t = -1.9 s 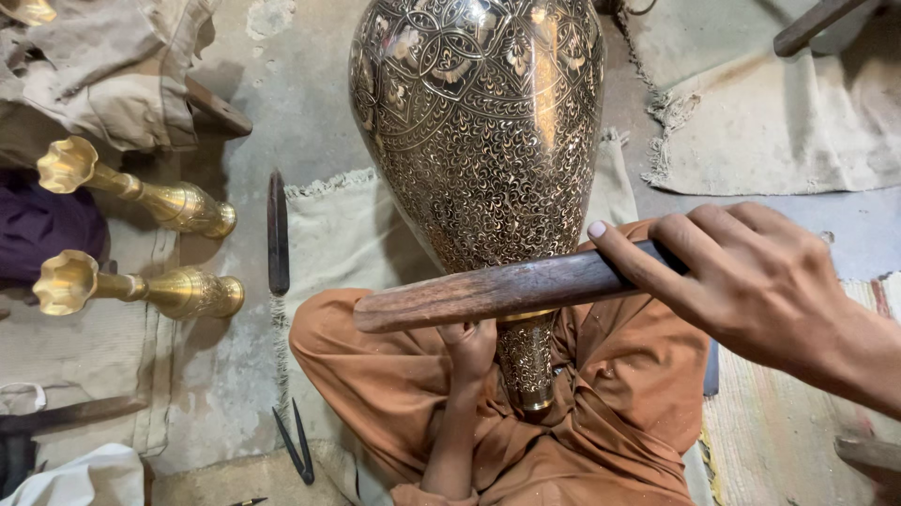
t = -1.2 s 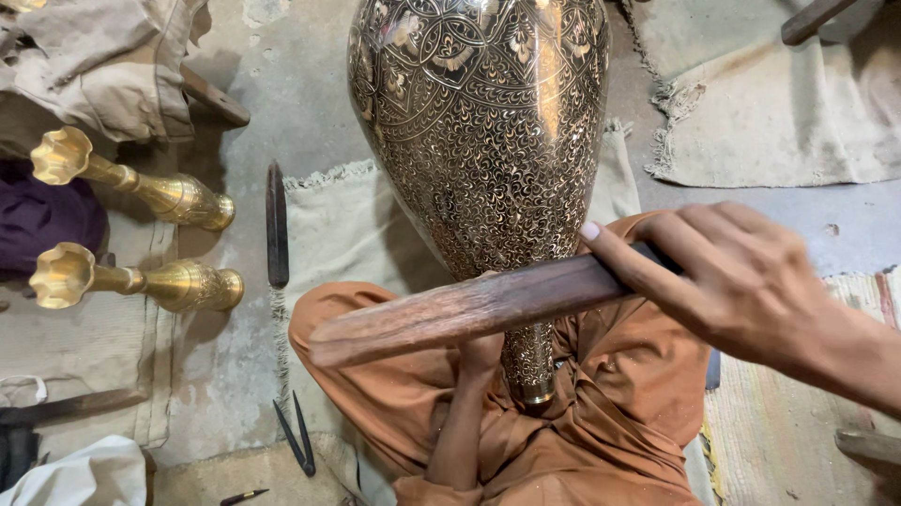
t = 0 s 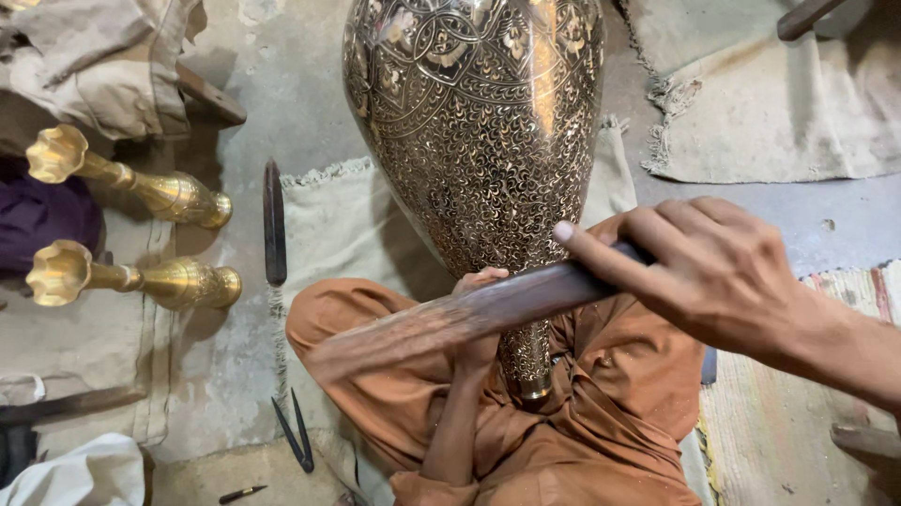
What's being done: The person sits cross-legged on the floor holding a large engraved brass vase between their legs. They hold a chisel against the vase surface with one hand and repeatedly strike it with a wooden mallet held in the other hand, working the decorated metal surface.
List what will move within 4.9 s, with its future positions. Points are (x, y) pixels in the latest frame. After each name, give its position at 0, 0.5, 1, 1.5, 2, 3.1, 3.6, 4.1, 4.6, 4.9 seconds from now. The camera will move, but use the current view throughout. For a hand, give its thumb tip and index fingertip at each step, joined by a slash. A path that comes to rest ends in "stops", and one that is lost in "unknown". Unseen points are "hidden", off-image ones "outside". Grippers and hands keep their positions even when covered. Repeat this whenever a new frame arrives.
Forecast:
flat wooden mallet stick: (493, 309) (470, 292) (529, 285) (443, 317) (530, 287) (521, 274) (519, 283) (620, 165) (540, 235) (462, 274)
small engraving chisel: hidden hidden hidden hidden hidden hidden hidden (449, 299) (469, 296) hidden
left hand: (508, 292)/(499, 276) (491, 288)/(480, 271) (497, 293)/(496, 276) (494, 290)/(490, 273) (501, 291)/(495, 273) (497, 283)/(487, 270) (497, 289)/(493, 271) (476, 292)/(460, 286) (493, 277)/(480, 273) (481, 279)/(473, 274)
right hand: (601, 281)/(566, 236) (617, 249)/(575, 209) (611, 241)/(544, 229) (595, 259)/(554, 221) (613, 249)/(538, 229) (581, 287)/(542, 222) (606, 257)/(548, 230) (653, 276)/(659, 220) (659, 240)/(619, 186) (602, 235)/(551, 196)

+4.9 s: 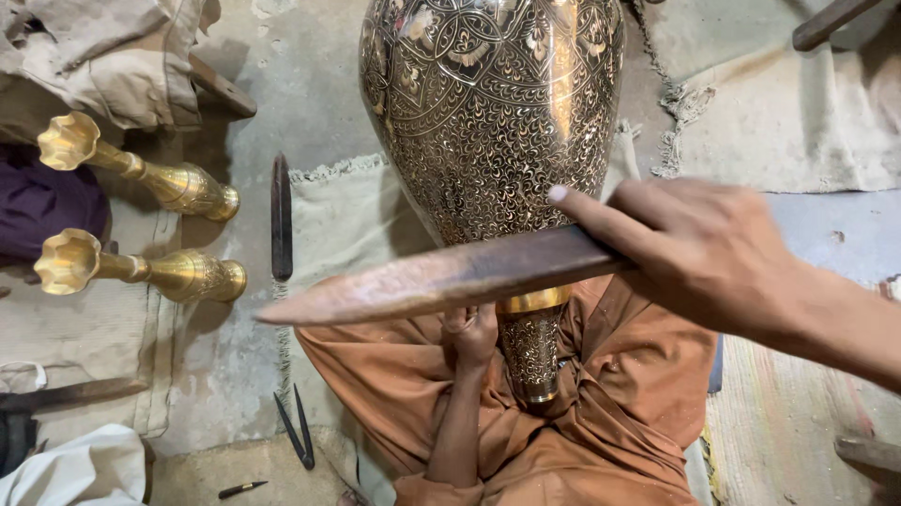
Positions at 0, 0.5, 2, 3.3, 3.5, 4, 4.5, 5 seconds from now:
flat wooden mallet stick: (472, 274) (528, 250) (508, 257) (504, 261) (398, 268) (441, 301) (501, 271) (612, 224)
left hand: (487, 280)/(479, 275) (495, 279)/(484, 270) (490, 278)/(477, 268) (491, 278)/(481, 273) (492, 280)/(481, 271) (488, 283)/(484, 277) (493, 284)/(480, 268) (473, 284)/(458, 279)
right hand: (614, 240)/(565, 199) (564, 226)/(495, 211) (555, 233)/(492, 212) (547, 241)/(486, 220) (545, 249)/(494, 200) (557, 247)/(496, 220) (565, 244)/(504, 223) (676, 274)/(683, 229)

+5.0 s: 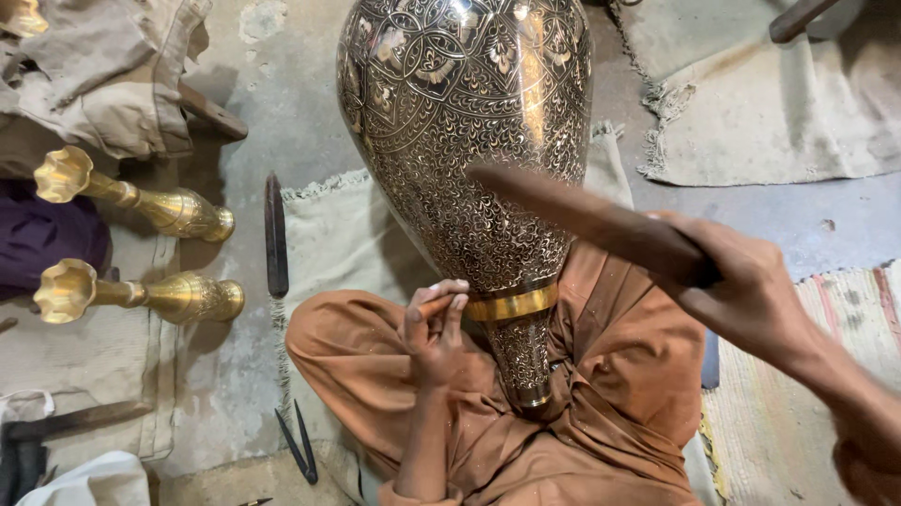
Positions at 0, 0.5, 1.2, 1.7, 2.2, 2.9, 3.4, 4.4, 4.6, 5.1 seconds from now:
flat wooden mallet stick: (598, 225) (660, 241) (588, 241) (816, 186) (592, 236) (590, 245) (681, 221) (606, 254) (591, 253) (632, 243)
small engraving chisel: (438, 304) (525, 242) (517, 252) (529, 237) (526, 243) (537, 243) (545, 242) (552, 250) (551, 248) (547, 244)
left hand: (465, 292)/(450, 287) (524, 255)/(527, 220) (520, 252)/(531, 230) (517, 252)/(531, 224) (517, 249)/(534, 229) (522, 249)/(544, 228) (521, 247)/(550, 237) (517, 251)/(562, 237) (518, 253)/(562, 242) (514, 230)/(552, 235)
right hand: (665, 271)/(667, 226) (653, 318)/(679, 293) (675, 266)/(685, 225) (674, 245)/(756, 198) (641, 269)/(670, 222) (627, 273)/(654, 225) (629, 281)/(685, 242) (630, 287)/(664, 242) (619, 283)/(674, 238) (631, 285)/(667, 250)

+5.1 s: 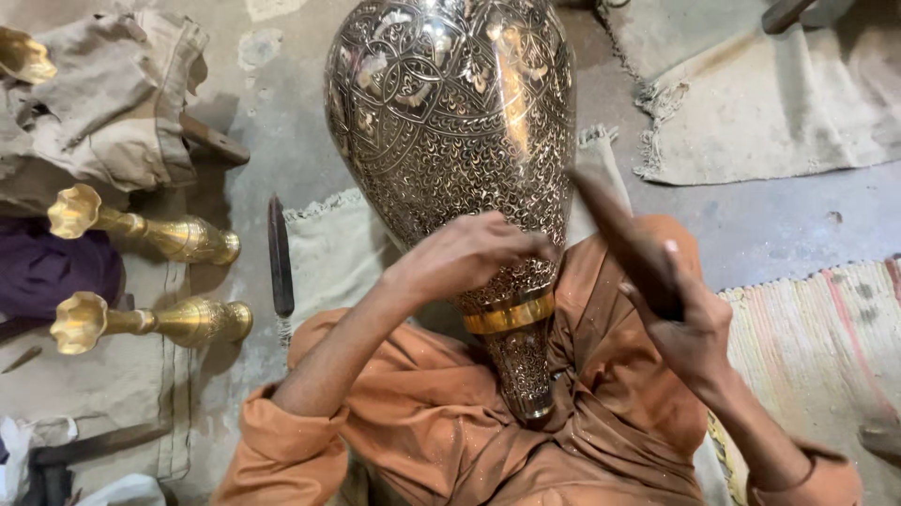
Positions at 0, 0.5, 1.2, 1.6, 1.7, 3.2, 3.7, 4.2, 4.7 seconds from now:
flat wooden mallet stick: (631, 246) (658, 148) (624, 134) (610, 125) (609, 128) (651, 180) (680, 232) (719, 182) (630, 213)
small engraving chisel: (543, 252) (320, 215) hidden hidden hidden (354, 237) (443, 264) (488, 253) (490, 267)
left hand: (509, 239)/(548, 242) (320, 186)/(311, 181) (396, 183)/(420, 194) (403, 191)/(428, 197) (403, 190)/(429, 195) (357, 212)/(348, 209) (469, 268)/(455, 261) (510, 259)/(494, 235) (509, 265)/(489, 247)
right hand: (632, 288)/(667, 252) (609, 212)/(622, 175) (578, 156)/(582, 134) (573, 136)/(566, 119) (574, 136)/(566, 118) (625, 206)/(617, 178) (672, 302)/(675, 268) (695, 297)/(718, 246) (683, 249)/(704, 197)

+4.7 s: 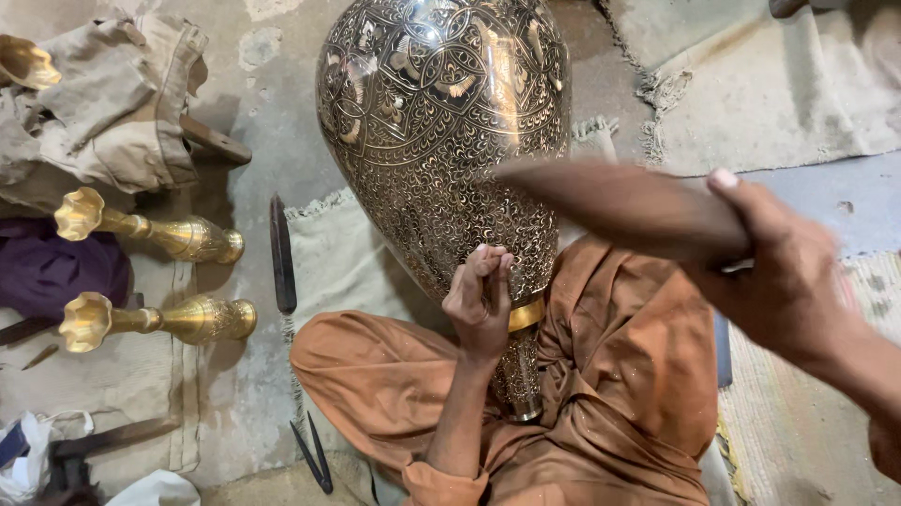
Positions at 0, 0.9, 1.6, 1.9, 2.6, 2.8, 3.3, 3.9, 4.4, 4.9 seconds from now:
flat wooden mallet stick: (626, 208) (526, 227) (617, 211) (661, 209) (548, 283) (548, 303) (571, 280) (575, 277) (562, 282) (564, 278)
small engraving chisel: (489, 263) hidden (439, 267) (466, 282) hidden hidden hidden hidden hidden hidden
left hand: (508, 261)/(487, 243) (499, 259)/(493, 255) (465, 265)/(448, 253) (487, 286)/(465, 262) (496, 281)/(489, 267) (501, 284)/(496, 271) (500, 284)/(491, 281) (503, 281)/(504, 278) (505, 275)/(504, 263) (504, 278)/(505, 273)
right hand: (681, 244)/(701, 191) (625, 234)/(614, 186) (686, 257)/(692, 205) (675, 293)/(694, 251) (654, 276)/(638, 235) (650, 282)/(622, 243) (693, 273)/(658, 233) (702, 262)/(691, 219) (635, 265)/(597, 235) (640, 273)/(614, 227)

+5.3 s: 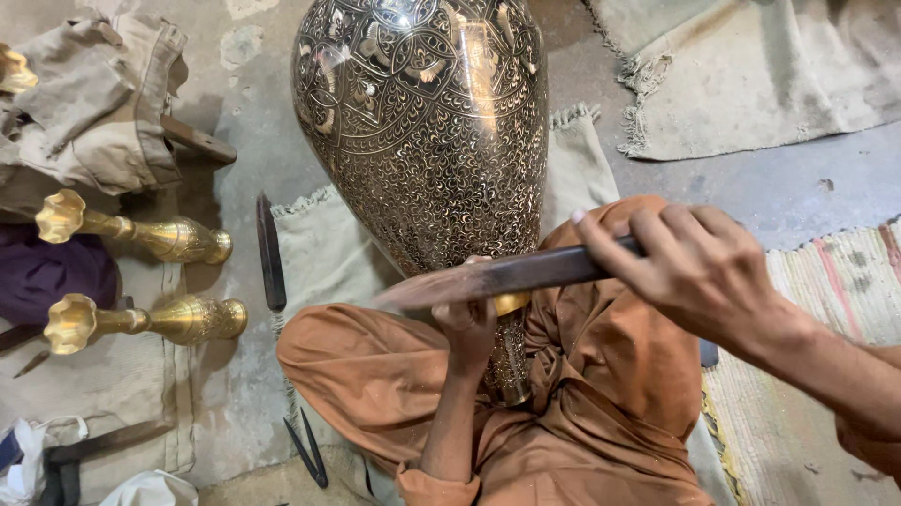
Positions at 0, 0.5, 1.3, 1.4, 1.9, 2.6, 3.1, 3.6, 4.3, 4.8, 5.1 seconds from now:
flat wooden mallet stick: (532, 273) (509, 283) (555, 268) (549, 265) (554, 262) (503, 295) (544, 271) (537, 269) (507, 281) (536, 256) (522, 265)
right hand: (618, 250)/(588, 211) (612, 253)/(582, 213) (638, 243)/(600, 218) (652, 239)/(613, 212) (665, 225)/(617, 198) (621, 243)/(596, 198) (624, 237)/(596, 206) (615, 237)/(593, 201) (618, 242)/(598, 198) (644, 229)/(612, 198) (631, 240)/(613, 192)

